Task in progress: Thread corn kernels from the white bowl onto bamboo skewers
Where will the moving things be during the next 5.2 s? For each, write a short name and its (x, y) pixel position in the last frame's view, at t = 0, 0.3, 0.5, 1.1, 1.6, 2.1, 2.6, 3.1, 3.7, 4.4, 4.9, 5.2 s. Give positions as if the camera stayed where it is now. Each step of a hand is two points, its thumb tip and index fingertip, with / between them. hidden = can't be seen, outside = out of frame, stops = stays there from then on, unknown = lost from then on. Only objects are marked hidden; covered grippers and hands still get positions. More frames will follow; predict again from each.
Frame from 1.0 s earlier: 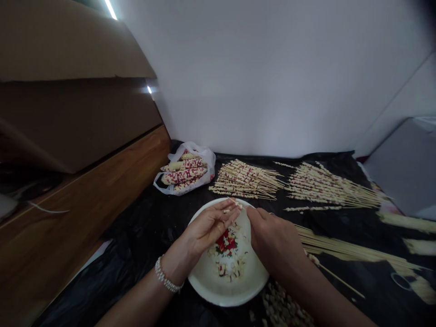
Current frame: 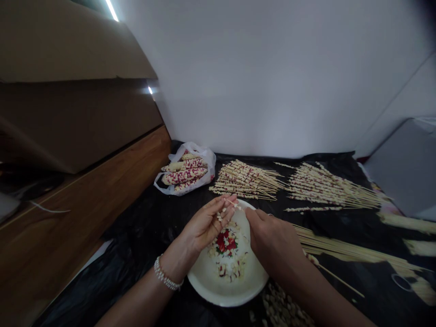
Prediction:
left hand: (227, 202)/(229, 194) (227, 201)/(227, 193) (225, 200)/(227, 193) (227, 201)/(228, 196) (229, 202)/(231, 199) (232, 205)/(232, 204) (234, 211)/(235, 202) (227, 203)/(230, 196) (226, 202)/(226, 194) (225, 202)/(224, 194) (226, 202)/(224, 195) (229, 204)/(228, 195)

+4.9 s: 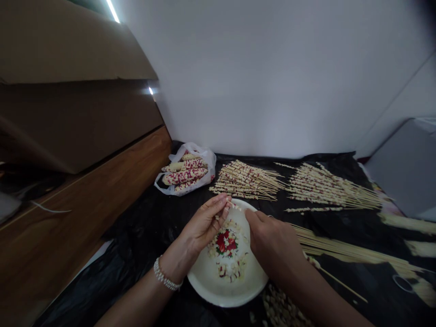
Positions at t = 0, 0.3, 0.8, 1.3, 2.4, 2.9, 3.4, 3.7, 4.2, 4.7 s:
left hand: (226, 203)/(224, 195) (229, 205)/(228, 195) (224, 208)/(226, 202) (225, 207)/(227, 197) (225, 202)/(226, 194) (227, 202)/(230, 195) (226, 203)/(227, 196) (227, 203)/(228, 197) (231, 208)/(230, 202) (229, 218)/(233, 199)

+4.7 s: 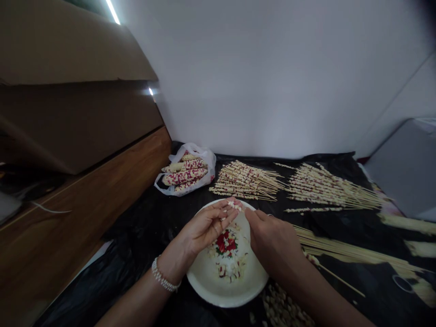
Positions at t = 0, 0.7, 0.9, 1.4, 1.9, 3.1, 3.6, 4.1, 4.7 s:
bamboo skewer with corn kernels: (312, 259) (312, 260) (313, 260) (312, 260) (318, 259) (311, 261) (305, 256) (258, 214) (251, 217)
handful of corn kernels: (224, 215) (223, 215) (223, 215) (223, 216) (221, 218) (221, 224) (217, 220) (195, 203) (202, 210)
left hand: (229, 218)/(233, 199) (229, 207)/(233, 196) (229, 206)/(233, 195) (226, 203)/(231, 194) (227, 204)/(233, 197) (230, 206)/(231, 204) (224, 201)/(225, 199) (197, 186)/(198, 180) (206, 192)/(207, 187)
right hand: (255, 224)/(246, 219) (257, 227)/(247, 225) (256, 228)/(247, 226) (256, 227)/(247, 225) (257, 226)/(249, 226) (256, 225)/(250, 229) (253, 222)/(246, 214) (265, 222)/(272, 232) (257, 221)/(261, 236)

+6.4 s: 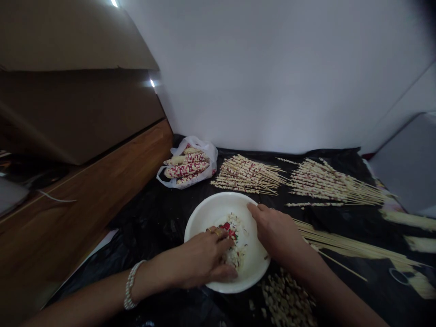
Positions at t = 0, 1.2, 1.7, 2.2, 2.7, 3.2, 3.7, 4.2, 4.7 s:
bamboo skewer with corn kernels: (312, 247) (318, 249) (316, 253) (319, 255) (316, 254) (318, 257) (316, 259) (318, 263) (318, 257)
left hand: (238, 277)/(240, 252) (231, 206)/(230, 204) (230, 208)/(232, 202) (226, 205)/(224, 198) (225, 202)/(225, 198) (225, 205)/(223, 197) (226, 204)/(225, 198) (228, 208)/(226, 203) (230, 210)/(234, 202)
right hand: (263, 220)/(252, 216) (260, 213)/(253, 210) (255, 216)/(246, 215) (256, 219)/(244, 213) (256, 221)/(244, 218) (255, 224)/(244, 219) (257, 225)/(241, 212) (257, 227)/(242, 217) (259, 219)/(249, 215)

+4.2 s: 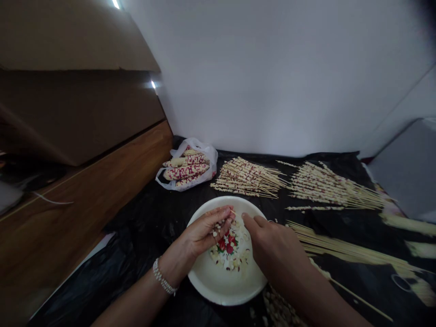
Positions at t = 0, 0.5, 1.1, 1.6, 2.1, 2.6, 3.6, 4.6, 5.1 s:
bamboo skewer with corn kernels: (323, 272) (323, 266) (321, 266) (320, 267) stops
left hand: (229, 213)/(227, 208) (231, 216)/(236, 206) (227, 210)/(227, 203) (226, 209)/(225, 202) (226, 209)/(225, 203) (226, 210)/(226, 204) (228, 213)/(230, 207) (225, 209)/(225, 202) (226, 209)/(225, 202)
right hand: (259, 233)/(244, 223) (261, 224)/(251, 221) (260, 228)/(247, 220) (259, 232)/(246, 226) (259, 231)/(244, 222) (257, 231)/(242, 217) (258, 226)/(247, 223) (259, 230)/(247, 226) (259, 231)/(245, 227)

